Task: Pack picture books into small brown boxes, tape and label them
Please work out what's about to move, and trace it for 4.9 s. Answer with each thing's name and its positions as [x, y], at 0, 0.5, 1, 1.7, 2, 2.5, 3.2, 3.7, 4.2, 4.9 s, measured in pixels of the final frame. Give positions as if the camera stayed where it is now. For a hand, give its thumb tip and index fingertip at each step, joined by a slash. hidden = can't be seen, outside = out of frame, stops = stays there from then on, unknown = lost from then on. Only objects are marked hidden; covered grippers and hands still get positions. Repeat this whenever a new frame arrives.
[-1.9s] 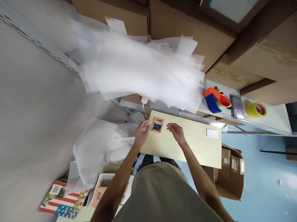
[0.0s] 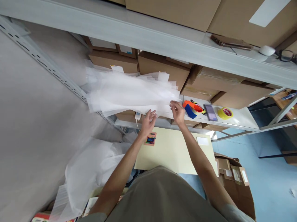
small pink picture book: [151, 139] [151, 139] [151, 139] [151, 139] [151, 139] [151, 139] [151, 138] [154, 138] [181, 148] [184, 151]
white foam wrapping sheet: [142, 99] [165, 110] [176, 135] [182, 153] [182, 152] [179, 150] stops
left hand: [157, 114]/[154, 109] [142, 111]/[142, 107] [152, 135]/[150, 134] [163, 153]/[163, 153] [164, 155]/[164, 154] [162, 155]/[162, 155] [152, 143]/[146, 140] [151, 139]/[150, 141] [180, 147]/[177, 151] [182, 153]/[181, 154]
right hand: [172, 104]/[168, 103] [186, 128]/[183, 127] [199, 155]/[200, 156] [201, 159]/[198, 159] [198, 161]/[195, 160] [192, 163]/[191, 159] [180, 159]/[181, 153] [175, 162]/[176, 155] [188, 148]/[183, 151] [194, 155]/[193, 155]

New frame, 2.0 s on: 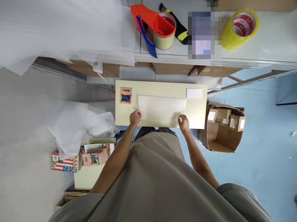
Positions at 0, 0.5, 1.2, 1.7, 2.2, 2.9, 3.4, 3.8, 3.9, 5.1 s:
small pink picture book: [126, 96] [126, 96] [126, 96] [126, 96] [157, 106] [168, 107] [167, 107] [166, 107] [165, 107] [163, 109]
white foam wrapping sheet: [161, 110] [159, 108] [158, 106] [159, 107] [159, 107] [159, 107] [157, 106] stops
left hand: [140, 114]/[141, 113] [139, 113]/[140, 113] [126, 101]/[120, 99] [122, 98]/[121, 100] [152, 107]/[152, 110] [163, 110]/[163, 111] [162, 110]/[162, 111] [162, 110]/[162, 111] [161, 110]/[161, 112] [159, 111]/[159, 112]
right hand: [179, 118]/[177, 117] [173, 120]/[174, 115] [160, 116]/[163, 110] [154, 119]/[157, 112] [162, 107]/[160, 109] [177, 112]/[177, 111] [177, 116]/[178, 118] [172, 116]/[172, 117] [169, 116]/[168, 117] [166, 103]/[167, 106]

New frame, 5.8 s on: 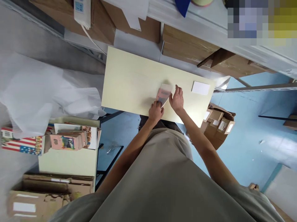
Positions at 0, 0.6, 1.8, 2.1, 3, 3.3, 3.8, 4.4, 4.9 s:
small pink picture book: [162, 97] [158, 99] [155, 97] [155, 97] [147, 93] [142, 93] [138, 91] [141, 91] [117, 74]
white foam wrapping sheet: [159, 93] [156, 98] [152, 91] [153, 91] [145, 92] [139, 92] [137, 90] [140, 89] [115, 70]
left hand: [162, 107]/[161, 104] [155, 106]/[155, 104] [156, 107]/[151, 94] [156, 107]/[151, 95] [146, 103]/[146, 100] [135, 99]/[139, 102] [133, 100]/[133, 104] [134, 89]/[136, 86] [108, 69]/[116, 73]
right hand: [168, 94]/[170, 86] [162, 92]/[160, 88] [155, 100]/[146, 94] [154, 97]/[146, 93] [154, 88]/[150, 86] [146, 84]/[145, 82] [143, 83]/[142, 78] unknown

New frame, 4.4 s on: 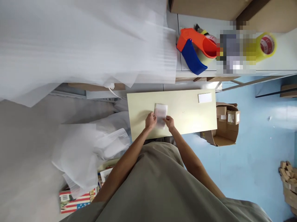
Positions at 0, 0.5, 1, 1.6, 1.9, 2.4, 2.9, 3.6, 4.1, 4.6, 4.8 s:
small pink picture book: [161, 116] [142, 111] [138, 108] stops
white foam wrapping sheet: [161, 115] [142, 109] [137, 106] stops
small brown cardboard box with white labels: outside outside outside outside outside outside outside outside outside outside [165, 196]
left hand: [156, 117]/[155, 113] [136, 110]/[139, 110] [133, 106]/[135, 107] [135, 124]/[135, 121] [140, 156]/[139, 149] [138, 211]/[139, 201] outside outside outside outside outside

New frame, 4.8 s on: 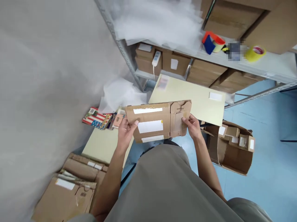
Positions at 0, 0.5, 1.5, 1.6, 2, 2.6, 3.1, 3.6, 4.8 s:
small brown cardboard box with white labels: [159, 121] [182, 103] [186, 89] [186, 90] [190, 90] stops
left hand: [136, 120]/[134, 116] [170, 94]/[166, 93] [174, 84]/[175, 84] [174, 83]/[174, 85] [180, 81]/[179, 86] [184, 80]/[182, 85] [184, 83]/[181, 87] [186, 84]/[183, 87] [183, 84]/[180, 86]
right hand: [183, 117]/[182, 116] [205, 99]/[205, 101] [198, 88]/[197, 89] [199, 88]/[197, 89] [207, 87]/[204, 86] [207, 87]/[203, 88] [207, 88]/[203, 90] stops

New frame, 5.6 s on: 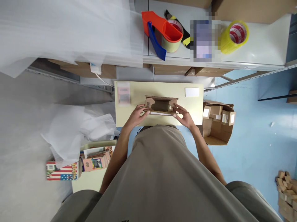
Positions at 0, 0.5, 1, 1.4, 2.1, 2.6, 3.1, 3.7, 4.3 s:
orange and blue tape dispenser: [162, 34] [162, 34] [162, 34] [162, 34] [162, 34] [162, 34] [160, 33] [158, 86] [149, 108]
left hand: [149, 112]/[149, 111] [147, 109]/[145, 98] [148, 109]/[148, 105] [147, 108]/[148, 106] [147, 107]/[147, 107] [147, 101]/[148, 98] [150, 53]/[154, 46] [149, 103]/[149, 100] [138, 115]/[134, 107]
right hand: [173, 114]/[171, 110] [175, 109]/[177, 99] [175, 109]/[173, 107] [174, 109]/[173, 108] [175, 110]/[174, 109] [179, 102]/[177, 101] [151, 40]/[159, 31] [152, 98]/[156, 91] [145, 117]/[153, 111]

